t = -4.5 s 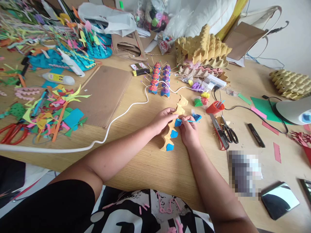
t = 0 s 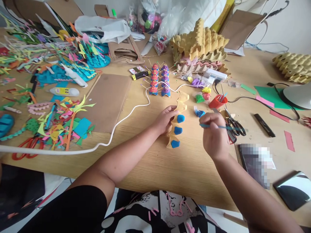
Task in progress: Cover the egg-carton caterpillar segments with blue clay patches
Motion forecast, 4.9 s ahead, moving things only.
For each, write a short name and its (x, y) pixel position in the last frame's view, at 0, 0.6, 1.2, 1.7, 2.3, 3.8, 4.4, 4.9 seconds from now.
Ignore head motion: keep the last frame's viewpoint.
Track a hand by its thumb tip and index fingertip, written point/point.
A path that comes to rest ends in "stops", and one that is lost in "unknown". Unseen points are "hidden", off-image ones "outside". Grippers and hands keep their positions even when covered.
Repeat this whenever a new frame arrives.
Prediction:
left hand: (181, 111)/(179, 109) (178, 109)/(178, 107) (179, 105)/(180, 105) (180, 106)/(182, 109) (180, 103)/(183, 111) (182, 105)/(179, 112) stops

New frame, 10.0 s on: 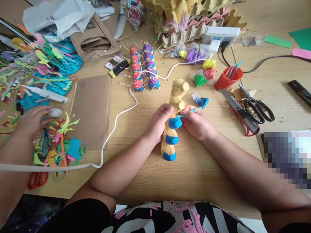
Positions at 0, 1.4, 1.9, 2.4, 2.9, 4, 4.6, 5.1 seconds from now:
left hand: (175, 104)/(171, 112) (178, 103)/(171, 113) (179, 103)/(171, 113) (173, 103)/(175, 107) (174, 104)/(175, 108) (174, 103)/(175, 108) (174, 103)/(174, 108) (173, 102)/(175, 106)

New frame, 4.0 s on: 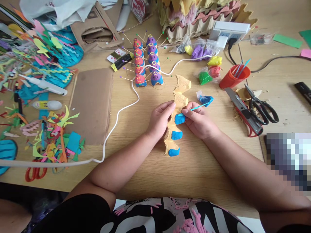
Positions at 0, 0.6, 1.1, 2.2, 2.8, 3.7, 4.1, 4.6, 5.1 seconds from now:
left hand: (178, 100)/(179, 106) (178, 100)/(178, 106) (178, 99)/(179, 103) (176, 97)/(177, 103) (173, 97)/(177, 102) (171, 94)/(179, 105) (171, 94)/(181, 105) (174, 94)/(184, 102) (173, 94)/(182, 103)
right hand: (181, 109)/(188, 113) (180, 110)/(187, 112) (184, 106)/(190, 114) (185, 107)/(190, 114) (189, 104)/(192, 113) (183, 108)/(187, 113) (181, 109)/(186, 113) stops

